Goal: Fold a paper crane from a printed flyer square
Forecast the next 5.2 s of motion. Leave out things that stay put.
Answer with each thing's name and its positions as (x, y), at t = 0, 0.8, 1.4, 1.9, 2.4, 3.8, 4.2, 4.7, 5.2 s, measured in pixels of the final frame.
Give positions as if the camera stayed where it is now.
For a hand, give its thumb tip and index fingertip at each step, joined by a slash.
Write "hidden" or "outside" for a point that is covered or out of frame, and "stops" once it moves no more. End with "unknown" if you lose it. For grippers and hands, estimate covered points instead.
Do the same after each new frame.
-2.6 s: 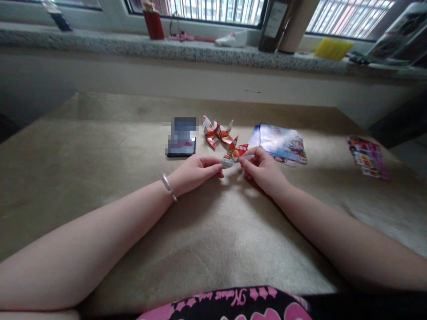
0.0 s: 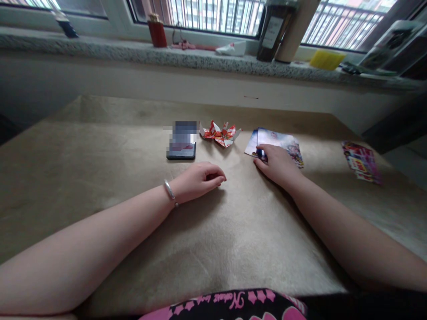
blue and red printed flyer square: (279, 143) (275, 143) (235, 163) (224, 185) (228, 188) (237, 191) (235, 190) stops
left hand: (223, 180)/(223, 183) (224, 180)/(224, 184) (222, 177)/(225, 177) (217, 176)/(222, 170) (218, 197)/(230, 182) (223, 190)/(230, 180) (216, 184)/(224, 180) (211, 179)/(221, 179) (211, 179)/(221, 180)
right hand: (255, 159)/(255, 149) (262, 158)/(261, 159) (240, 190)/(238, 193) (246, 196)/(243, 200) (244, 185)/(245, 188) (242, 176)/(240, 180) (253, 188)/(235, 182) (247, 185)/(228, 177) (239, 187)/(226, 176)

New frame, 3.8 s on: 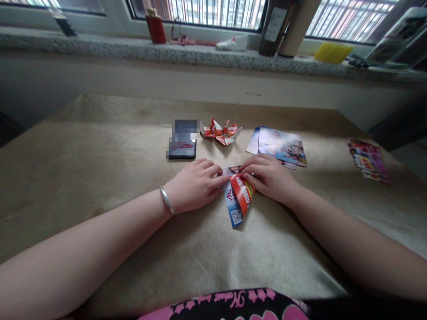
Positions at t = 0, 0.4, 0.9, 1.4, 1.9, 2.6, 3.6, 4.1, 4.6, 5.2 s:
blue and red printed flyer square: (238, 193) (237, 192) (234, 190) (234, 190) (234, 190) (233, 190) (233, 190) (234, 187) (236, 185) (237, 183)
left hand: (223, 191)/(231, 180) (216, 184)/(225, 179) (211, 179)/(221, 179) (211, 179)/(222, 179) (212, 179)/(222, 180) (223, 186)/(229, 180) (226, 188)/(232, 182) (225, 189)/(234, 181) (224, 193)/(237, 185) (224, 195)/(238, 186)
right hand: (244, 176)/(241, 179) (256, 188)/(236, 182) (249, 185)/(229, 177) (241, 187)/(226, 175) (241, 187)/(227, 175) (240, 186)/(231, 179) (241, 185)/(234, 183) (247, 185)/(243, 189) (254, 188)/(249, 195) (255, 186)/(251, 190)

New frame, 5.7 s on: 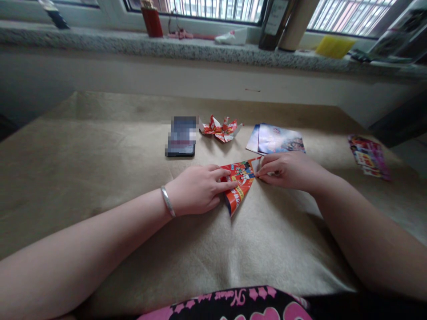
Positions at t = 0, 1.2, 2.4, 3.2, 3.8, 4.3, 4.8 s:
blue and red printed flyer square: (240, 181) (240, 181) (240, 181) (240, 183) (237, 186) (236, 182) (235, 168)
left hand: (226, 196)/(241, 185) (223, 195)/(240, 185) (223, 194)/(240, 186) (222, 193)/(240, 185) (220, 188)/(232, 184) (228, 191)/(235, 188) (224, 191)/(235, 183)
right hand: (263, 176)/(258, 179) (267, 161)/(266, 161) (256, 194)/(253, 202) (251, 205)/(244, 212) (254, 186)/(244, 181) (251, 183)/(244, 173) (248, 180)/(243, 174)

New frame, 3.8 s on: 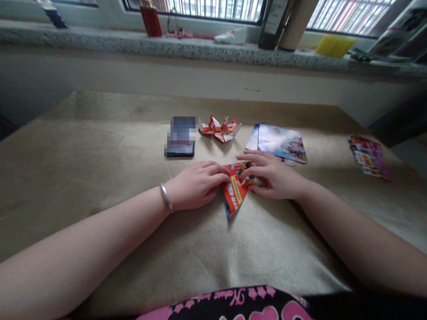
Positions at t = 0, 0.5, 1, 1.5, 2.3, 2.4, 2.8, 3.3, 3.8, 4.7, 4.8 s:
blue and red printed flyer square: (236, 186) (235, 181) (233, 168) (232, 165) (231, 166) (230, 167) (230, 169) (230, 169) (229, 170) (227, 166) (227, 166)
left hand: (218, 188)/(230, 183) (227, 191)/(233, 187) (223, 190)/(233, 182) (223, 189)/(236, 180) (220, 184)/(226, 181) (218, 184)/(223, 182) (207, 180)/(217, 183) (202, 179)/(208, 185) (195, 178)/(200, 187) (212, 184)/(227, 180) (212, 184)/(227, 180)
right hand: (252, 185)/(242, 180) (249, 183)/(242, 173) (247, 179)/(241, 173) (242, 182)/(233, 182) (243, 181)/(229, 182) (243, 182)/(231, 182) (245, 183)/(231, 182) (246, 183)/(232, 183) (245, 183)/(233, 183) (238, 183)/(224, 179) (240, 183)/(226, 179)

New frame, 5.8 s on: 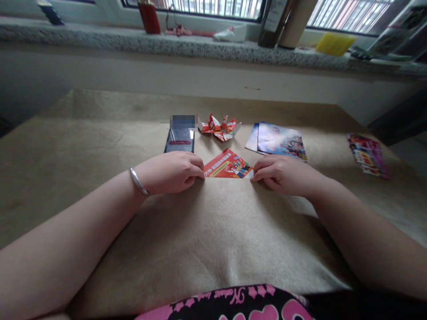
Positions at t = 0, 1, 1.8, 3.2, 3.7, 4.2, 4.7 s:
blue and red printed flyer square: (229, 166) (228, 168) (228, 167) (226, 186) (228, 189) (232, 192) (228, 191)
left hand: (194, 175)/(205, 182) (183, 171)/(193, 181) (202, 173)/(205, 166) (211, 194)/(225, 174) (208, 194)/(227, 176) (216, 195)/(225, 175) (218, 194)/(224, 177)
right hand: (264, 177)/(253, 185) (276, 177)/(266, 184) (253, 177)/(249, 166) (250, 168)/(252, 169) (239, 180)/(234, 160) (237, 183)/(230, 171) (229, 213)/(225, 182)

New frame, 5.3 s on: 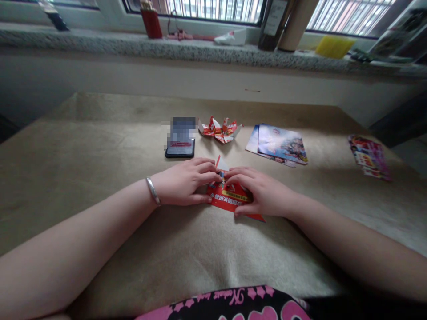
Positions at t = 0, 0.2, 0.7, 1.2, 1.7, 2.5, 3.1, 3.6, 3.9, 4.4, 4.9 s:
blue and red printed flyer square: (229, 194) (228, 192) (226, 189) (230, 191) (238, 186) (240, 183) (236, 183) (234, 179) (233, 179) (234, 174) (234, 172)
left hand: (213, 201)/(223, 182) (214, 196)/(222, 182) (217, 196)/(221, 179) (214, 196)/(221, 168) (217, 195)/(224, 180) (218, 207)/(231, 180) (217, 201)/(230, 175) (217, 191)/(228, 181) (217, 192)/(229, 177) (214, 183)/(223, 180) (212, 181)/(222, 178)
right hand: (233, 215)/(224, 189) (232, 218)/(226, 189) (237, 202)/(234, 198) (242, 192)/(246, 194) (248, 182)/(258, 187) (258, 177)/(268, 180) (246, 187)/(235, 179) (243, 189)/(233, 172) (246, 192)/(233, 174) (262, 189)/(237, 181) (261, 186)/(241, 187)

